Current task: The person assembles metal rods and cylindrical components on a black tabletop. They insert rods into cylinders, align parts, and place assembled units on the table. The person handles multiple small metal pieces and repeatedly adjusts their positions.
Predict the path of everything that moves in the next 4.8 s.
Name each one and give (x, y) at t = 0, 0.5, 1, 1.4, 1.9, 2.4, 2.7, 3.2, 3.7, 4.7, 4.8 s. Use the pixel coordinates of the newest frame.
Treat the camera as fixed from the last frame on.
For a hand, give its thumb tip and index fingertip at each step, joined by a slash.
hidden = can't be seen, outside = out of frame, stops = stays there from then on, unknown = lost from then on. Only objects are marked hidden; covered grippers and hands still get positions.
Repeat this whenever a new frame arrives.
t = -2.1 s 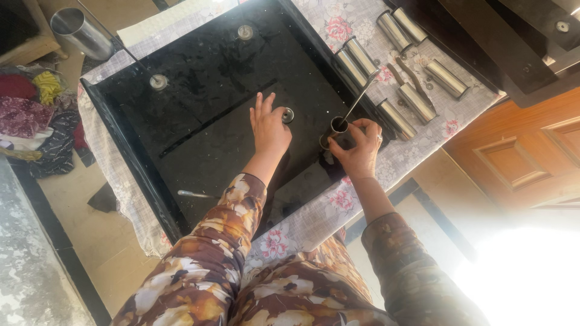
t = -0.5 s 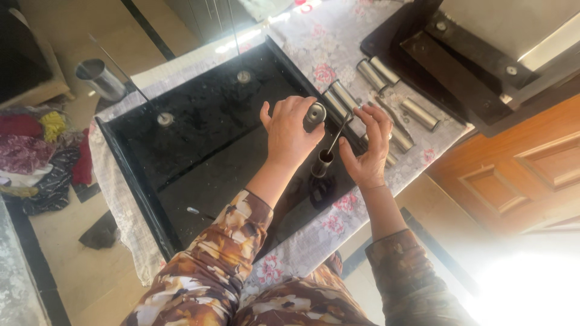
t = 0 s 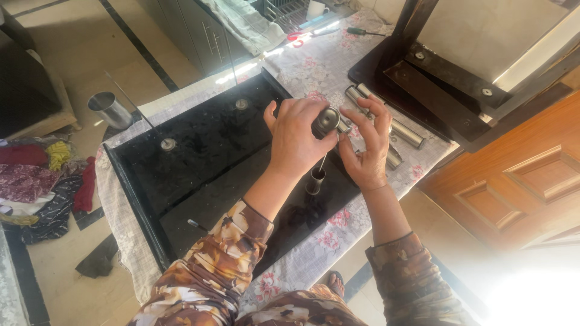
round metal cap insert: (326, 120) (329, 118) (329, 114) (329, 122) (321, 146) (320, 155) (318, 157) (318, 159) (320, 160) hidden hidden
left hand: (335, 132)/(328, 107) (338, 131)/(319, 91) (339, 130)/(300, 78) (335, 137)/(303, 87) (324, 160)/(303, 117) (321, 168)/(305, 129) (319, 169)/(305, 130) (320, 172)/(302, 133) (321, 175)/(306, 134) (347, 141)/(357, 109) (349, 139)/(362, 109)
right hand: (345, 136)/(344, 113) (339, 131)/(340, 119) (338, 129)/(340, 114) (343, 136)/(339, 116) (339, 156)/(330, 141) (329, 166)/(326, 153) (323, 176)/(327, 153) (316, 177)/(320, 164) (315, 178)/(320, 166) (340, 158)/(346, 142) (342, 156)/(347, 141)

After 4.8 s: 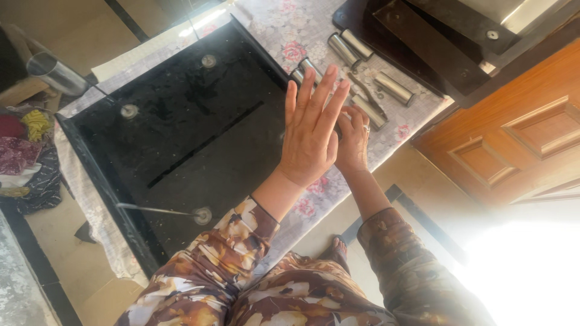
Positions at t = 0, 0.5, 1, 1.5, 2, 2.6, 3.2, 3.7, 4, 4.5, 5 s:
steel cylinder with end caps: (340, 126) (340, 126) (333, 105) (347, 94) (413, 177) hidden hidden hidden hidden hidden hidden
left hand: (330, 121)/(342, 83) (314, 124)/(318, 85) (316, 121)/(318, 86) (330, 107)/(325, 68) (380, 142)/(362, 86) (343, 219)/(295, 179) unknown
right hand: (327, 130)/(333, 112) (336, 140)/(342, 126) (329, 139)/(339, 134) (341, 130)/(353, 123) (369, 142)/(378, 140) (325, 204)/(344, 202) (187, 263)/(201, 253) (141, 270)/(146, 264) (123, 268)/(130, 265) (125, 279)/(130, 270) (153, 274)/(155, 258)

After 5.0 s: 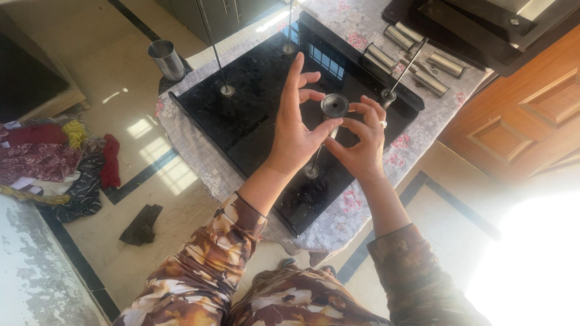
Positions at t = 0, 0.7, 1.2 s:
steel cylinder with end caps: (333, 110) (328, 113) (321, 121)
left hand: (340, 121)/(302, 57) (332, 124)/(299, 65) (327, 134)/(293, 78)
right hand: (327, 139)/(336, 123) (320, 142)/(329, 129) (319, 148)/(325, 134)

